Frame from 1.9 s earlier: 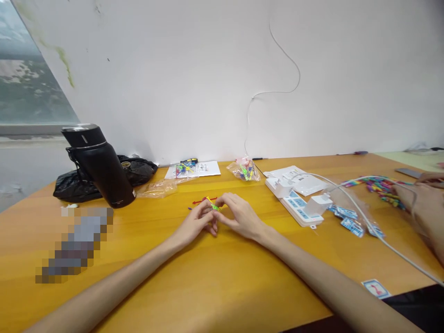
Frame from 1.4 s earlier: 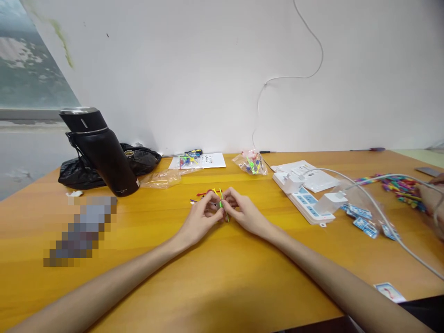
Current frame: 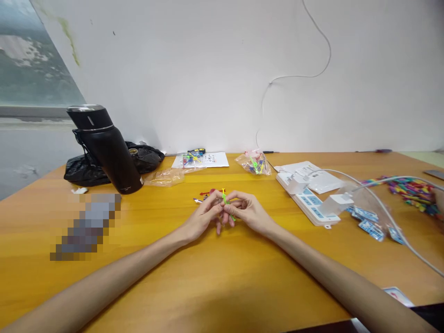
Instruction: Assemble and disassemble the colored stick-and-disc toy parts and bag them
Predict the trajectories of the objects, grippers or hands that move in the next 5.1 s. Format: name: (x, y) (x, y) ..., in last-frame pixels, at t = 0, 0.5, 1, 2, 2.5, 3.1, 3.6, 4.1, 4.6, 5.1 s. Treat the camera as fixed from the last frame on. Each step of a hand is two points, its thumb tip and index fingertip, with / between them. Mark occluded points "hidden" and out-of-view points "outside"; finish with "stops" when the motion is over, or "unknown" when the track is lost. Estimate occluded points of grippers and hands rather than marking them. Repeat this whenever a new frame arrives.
green toy stick: (227, 204) (226, 204) (220, 195) (221, 199) (223, 200) (225, 199) (226, 202) (225, 196) (230, 203) (227, 209)
left hand: (225, 204)/(227, 207) (225, 204)/(225, 208) (223, 198)/(225, 200) (229, 205)/(226, 204) (231, 207)/(229, 206) (228, 204)/(227, 199) (229, 208)/(226, 202) (228, 204)/(231, 201) (232, 209)/(230, 205) (232, 210)/(225, 212)
right hand: (225, 208)/(223, 207) (225, 208)/(224, 207) (226, 203)/(225, 200) (227, 203)/(228, 208) (226, 200)/(229, 211) (227, 199)/(225, 203) (225, 203)/(223, 198) (227, 203)/(224, 197) (230, 204)/(229, 205) (226, 211)/(227, 211)

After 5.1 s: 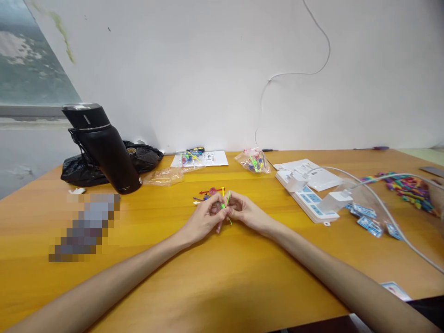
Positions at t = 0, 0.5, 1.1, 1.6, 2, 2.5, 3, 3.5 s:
green toy stick: (228, 207) (230, 201) (233, 189) (236, 185) (242, 184) (240, 181) (233, 182) (235, 181)
green toy disc: (223, 206) (219, 201) (219, 198) (224, 203) (232, 213) (234, 213) (232, 212) hidden
left hand: (233, 209)/(225, 211) (227, 203)/(226, 206) (227, 202)/(224, 197) (231, 207)/(229, 203) (237, 218)/(239, 213) (237, 218)/(240, 214) (236, 216)/(237, 210) (227, 201)/(224, 196)
right hand: (226, 209)/(227, 209) (229, 202)/(227, 203) (235, 186)/(230, 189) (237, 187)/(237, 187) (246, 185)/(243, 183) (248, 186)/(242, 183) (246, 186)/(238, 181) (228, 203)/(221, 202)

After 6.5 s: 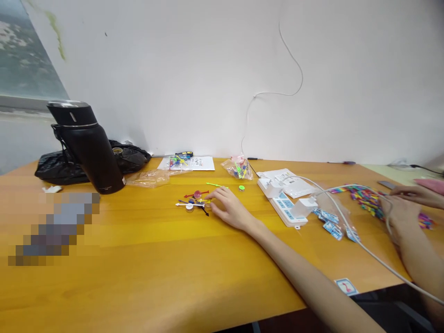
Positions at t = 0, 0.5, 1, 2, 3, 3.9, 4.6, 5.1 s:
yellow toy stick: hidden hidden hidden (209, 204) (207, 208) (200, 198) (201, 201) (204, 195)

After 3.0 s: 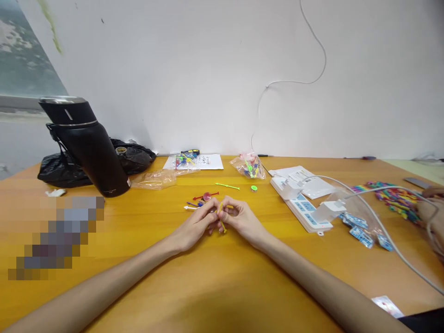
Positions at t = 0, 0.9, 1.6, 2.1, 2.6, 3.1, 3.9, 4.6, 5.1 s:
yellow toy stick: (221, 216) (212, 203) (214, 207) (218, 200) (229, 187) (226, 188) (223, 190) stops
yellow toy disc: (220, 213) (215, 208) (216, 208) (216, 208) (219, 216) (220, 217) (218, 208) (261, 190) (262, 190)
left hand: (221, 212)/(222, 218) (215, 203)/(218, 211) (220, 207)/(218, 221) (223, 210)/(221, 213) (226, 217)/(223, 217) (226, 218)/(224, 217) (215, 201)/(217, 207) (220, 208)/(221, 213) (226, 228)/(229, 235)
right hand: (220, 211)/(222, 215) (219, 210)/(212, 209) (225, 208)/(218, 211) (220, 203)/(217, 204) (235, 190)/(237, 188) (233, 196)/(225, 189) (218, 211)/(214, 208) (261, 190)/(259, 188) (238, 193)/(233, 188)

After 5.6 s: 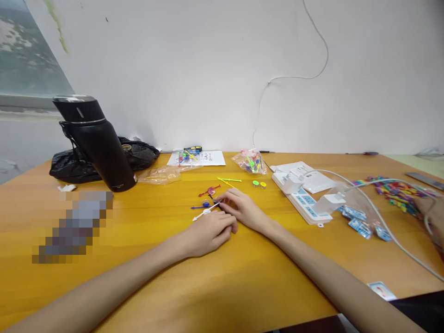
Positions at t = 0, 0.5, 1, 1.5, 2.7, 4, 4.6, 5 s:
black toy stick: (216, 203) (218, 203) (231, 184) (234, 185) (221, 196) (216, 195) (216, 195) (223, 197)
black toy disc: (215, 202) (218, 204) (231, 184) (234, 184) (220, 196) (219, 200) (219, 199) (222, 201)
white stick with disc: (206, 212) (204, 210) (202, 200) (190, 202) stops
blue stick with disc: (205, 205) (205, 205) (212, 197) (220, 194) hidden hidden hidden (216, 194)
left hand: (230, 229)/(234, 235) (229, 225)/(231, 231) (222, 214)/(225, 217) (216, 208)/(220, 207) (222, 201)/(220, 195) (219, 200)/(221, 206) (219, 200)/(223, 201) (226, 205)/(227, 209)
right hand: (222, 204)/(218, 203) (222, 205)/(215, 203) (235, 186)/(231, 184) (236, 183)/(233, 186) (224, 199)/(220, 194) (223, 204)/(214, 196) (224, 200)/(217, 199) (226, 202)/(221, 198)

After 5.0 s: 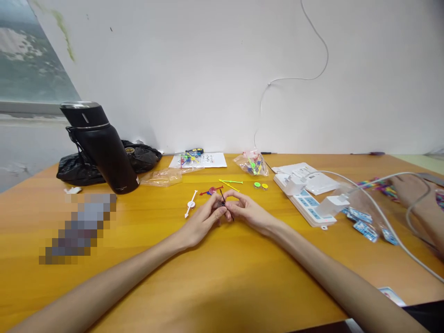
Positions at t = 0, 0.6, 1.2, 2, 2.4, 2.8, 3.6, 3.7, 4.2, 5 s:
black toy stick: (223, 199) (223, 207) (227, 189) (234, 187) stops
black toy disc: (223, 203) (220, 211) (220, 205) hidden hidden (223, 204) (240, 185) (247, 185) (252, 189) (260, 195)
left hand: (227, 207)/(228, 211) (225, 210)/(224, 216) (221, 202)/(226, 208) (225, 206)/(227, 210) (226, 207)/(228, 209) (222, 202)/(224, 211) (221, 200)/(228, 208) (222, 200)/(228, 208) (225, 206)/(231, 215) (219, 198)/(222, 205)
right hand: (227, 204)/(222, 201) (220, 210)/(224, 211) (230, 191)/(225, 189) (239, 194)/(232, 190) (239, 194)/(231, 187) (220, 211)/(211, 201) (244, 180)/(241, 181) (242, 186)/(242, 185) (258, 192)/(257, 194) (229, 196)/(230, 199)

